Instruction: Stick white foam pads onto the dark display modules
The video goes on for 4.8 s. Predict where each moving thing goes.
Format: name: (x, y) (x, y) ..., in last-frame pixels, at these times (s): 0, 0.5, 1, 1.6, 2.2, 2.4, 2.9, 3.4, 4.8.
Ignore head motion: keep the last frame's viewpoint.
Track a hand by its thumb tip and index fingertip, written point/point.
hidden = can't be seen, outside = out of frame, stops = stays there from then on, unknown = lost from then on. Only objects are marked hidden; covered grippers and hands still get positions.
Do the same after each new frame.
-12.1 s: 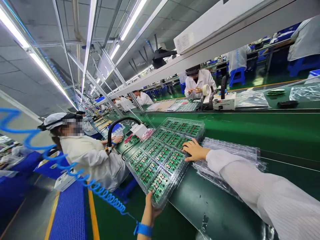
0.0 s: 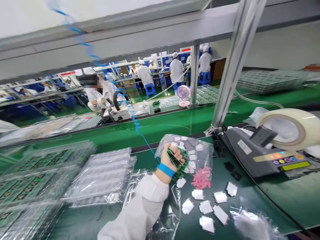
green circuit board with display: hidden hidden hidden hidden (200, 164) (190, 181) (178, 226) (180, 233) (185, 203)
white foam pad: (181, 183) (181, 183) (181, 183) (181, 183) (176, 186) (178, 188) hidden hidden hidden
left hand: (172, 141)/(176, 152) (199, 142)/(208, 147) (166, 169)/(172, 171) (181, 188)/(178, 184) (176, 191)/(175, 188) (178, 195)/(177, 188) (189, 234)/(187, 209) outside/(188, 220) (192, 221)/(188, 195)

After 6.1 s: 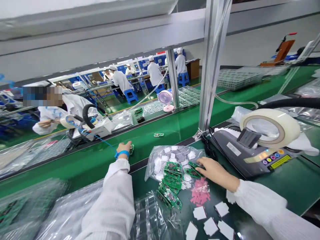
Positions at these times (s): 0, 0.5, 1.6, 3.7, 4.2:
green circuit board with display: (131, 149) (91, 177) stops
green circuit board with display: (195, 167) (201, 171) outside (143, 143) (100, 167)
left hand: (133, 135)/(130, 134) outside/(192, 228) outside (143, 138)/(140, 136) (178, 185)/(177, 172)
right hand: (197, 167)/(196, 165) (200, 168)/(199, 174) outside unknown

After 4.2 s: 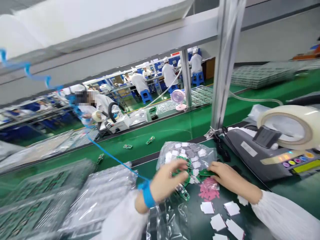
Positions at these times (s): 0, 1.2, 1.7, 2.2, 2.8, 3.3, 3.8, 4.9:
green circuit board with display: (206, 173) (210, 175) outside (202, 236) (180, 182) (160, 131) (131, 147) (131, 147)
green circuit board with display: hidden (205, 175) (205, 175) (205, 175) (205, 175) (205, 175) (205, 175) (216, 200)
white foam pad: (218, 222) (218, 222) (218, 222) (218, 222) (218, 222) (218, 222) (218, 222) (213, 206)
left hand: (186, 172)/(186, 162) (204, 220)/(204, 205) outside/(207, 237) outside/(206, 225) (185, 180)/(183, 179) (161, 129)/(159, 128) (157, 123)/(154, 121) (215, 219)/(217, 209)
right hand: (213, 175)/(207, 175) (217, 184)/(218, 181) outside outside (201, 206)/(188, 186) unknown

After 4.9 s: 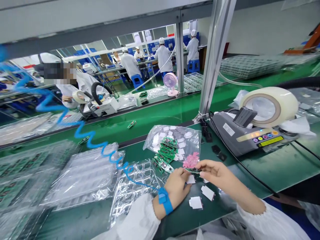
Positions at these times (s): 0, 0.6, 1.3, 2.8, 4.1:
green circuit board with display: (193, 171) (184, 206) (179, 191) (137, 120) (115, 130)
left hand: (191, 187)/(193, 180) (191, 218)/(191, 193) (189, 199)/(190, 182) (138, 110)/(136, 109) (194, 211)/(194, 231)
right hand: (198, 174)/(195, 170) (199, 212)/(194, 206) (192, 190)/(188, 194) (184, 150)/(181, 152) (208, 228)/(194, 217)

